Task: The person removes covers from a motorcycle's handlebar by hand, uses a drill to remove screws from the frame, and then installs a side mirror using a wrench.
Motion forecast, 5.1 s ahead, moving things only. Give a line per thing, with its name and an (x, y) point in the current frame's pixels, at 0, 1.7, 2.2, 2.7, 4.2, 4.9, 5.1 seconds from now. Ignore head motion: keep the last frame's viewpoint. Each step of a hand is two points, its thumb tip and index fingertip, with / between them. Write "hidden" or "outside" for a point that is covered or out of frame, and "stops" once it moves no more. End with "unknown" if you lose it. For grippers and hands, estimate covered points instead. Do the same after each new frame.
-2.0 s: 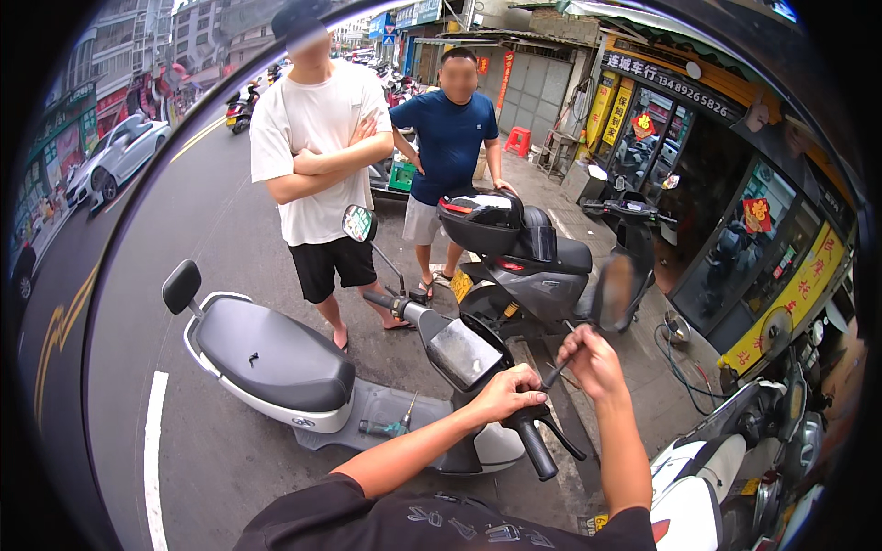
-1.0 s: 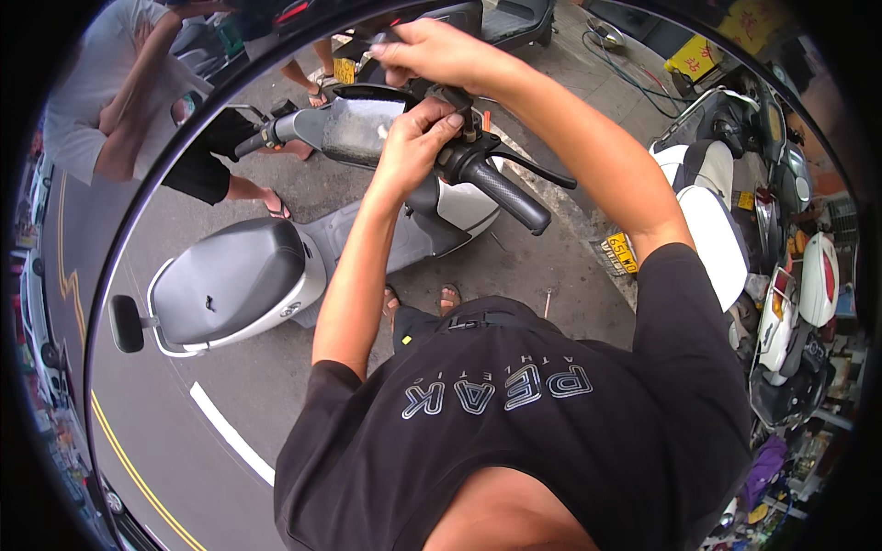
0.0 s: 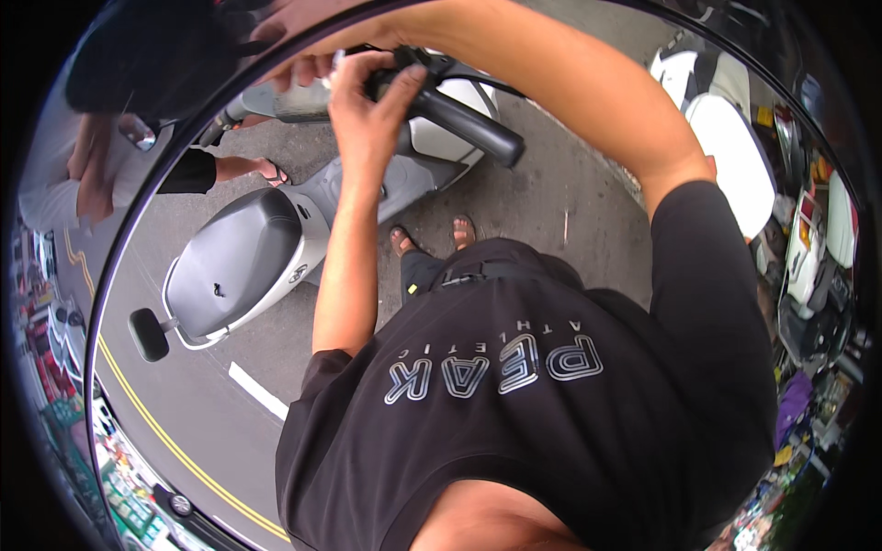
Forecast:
black side mirror with stem: (165, 66) hidden hidden hidden (196, 49) (239, 11) outside
silver open-end wrench: hidden (521, 249) (515, 259) (488, 270) (440, 93) (428, 68) (421, 66)
right hand: (245, 78)/(270, 83) (522, 267)/(525, 263) (518, 264)/(519, 259) (491, 273)/(493, 269) (469, 97)/(445, 63) (453, 64)/(437, 56) (443, 54)/(436, 46)

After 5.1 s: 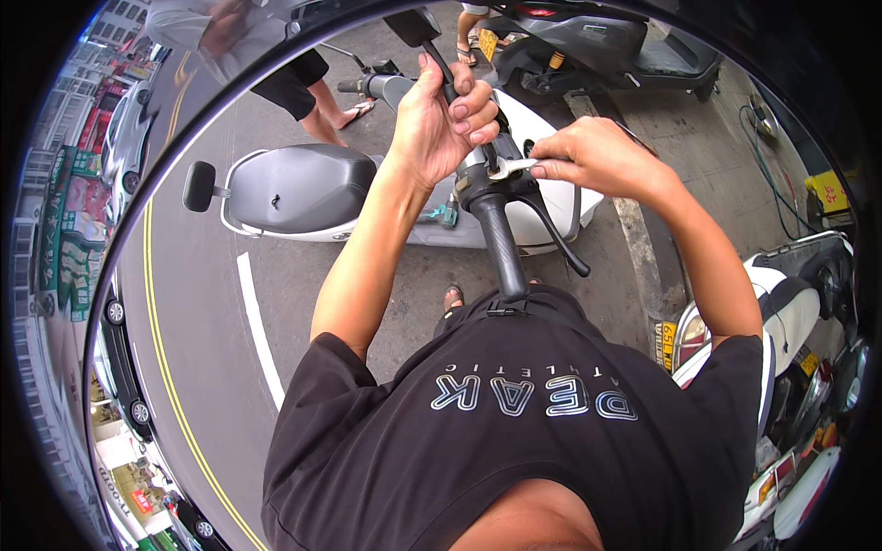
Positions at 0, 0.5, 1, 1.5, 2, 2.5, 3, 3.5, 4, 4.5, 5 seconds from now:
black side mirror with stem: (419, 33) (421, 39) (415, 16) (425, 23) (469, 18) outside outside (462, 6) (639, 166) (653, 105) (697, 156)
silver open-end wrench: (525, 165) (516, 149) (541, 45) (493, 82) (525, 46) (498, 21) (498, 35) (505, 48) (508, 55) (512, 65) hidden
left hand: (422, 52)/(458, 89) (421, 54)/(465, 81) (447, 76)/(490, 93) (453, 82)/(487, 114) (491, 91)/(511, 108) (512, 168)/(513, 155) (510, 163)/(504, 148) (514, 175)/(508, 165) (519, 155)/(517, 134) (498, 164)/(502, 154) (546, 121)/(580, 143)
right hand: (538, 174)/(542, 160) (530, 151)/(525, 135) (515, 45)/(520, 72) (453, 48)/(435, 67) (490, 35)/(470, 49) (470, 60)/(474, 64) (463, 48)/(464, 63) (459, 66)/(463, 79) (516, 164)/(484, 155) (512, 105)/(501, 124) (638, 186)/(646, 120)

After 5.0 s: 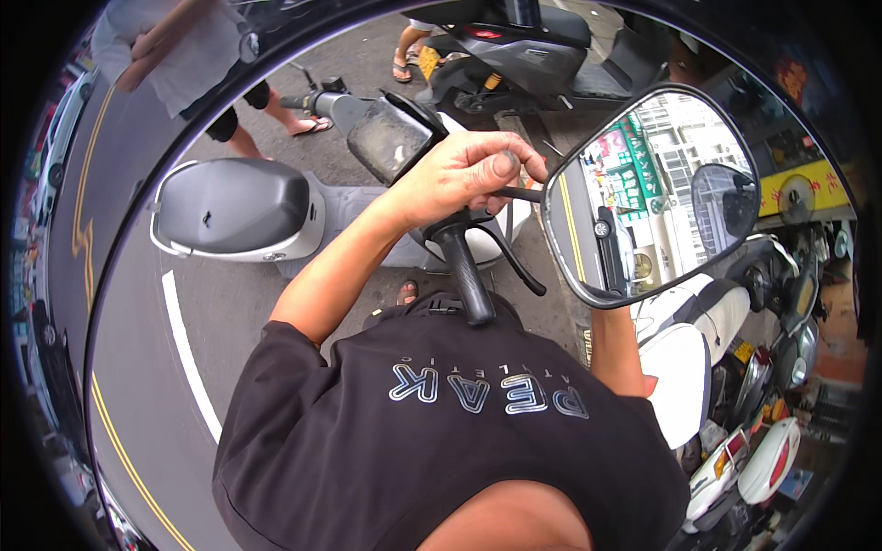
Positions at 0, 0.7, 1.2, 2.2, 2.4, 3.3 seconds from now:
black side mirror with stem: (648, 197) (612, 204) (575, 178) (633, 229) (626, 223) (571, 215)
left hand: (519, 162)/(538, 179) (515, 189)/(513, 218) (502, 175)/(503, 193) (515, 256)/(541, 232) (512, 247)/(536, 225) (517, 243)/(516, 222)
right hand: (594, 222)/(599, 159) (527, 272)/(583, 185) (519, 273)/(532, 206) (476, 207)/(495, 182) (468, 205)/(489, 174) (459, 217)/(468, 191)

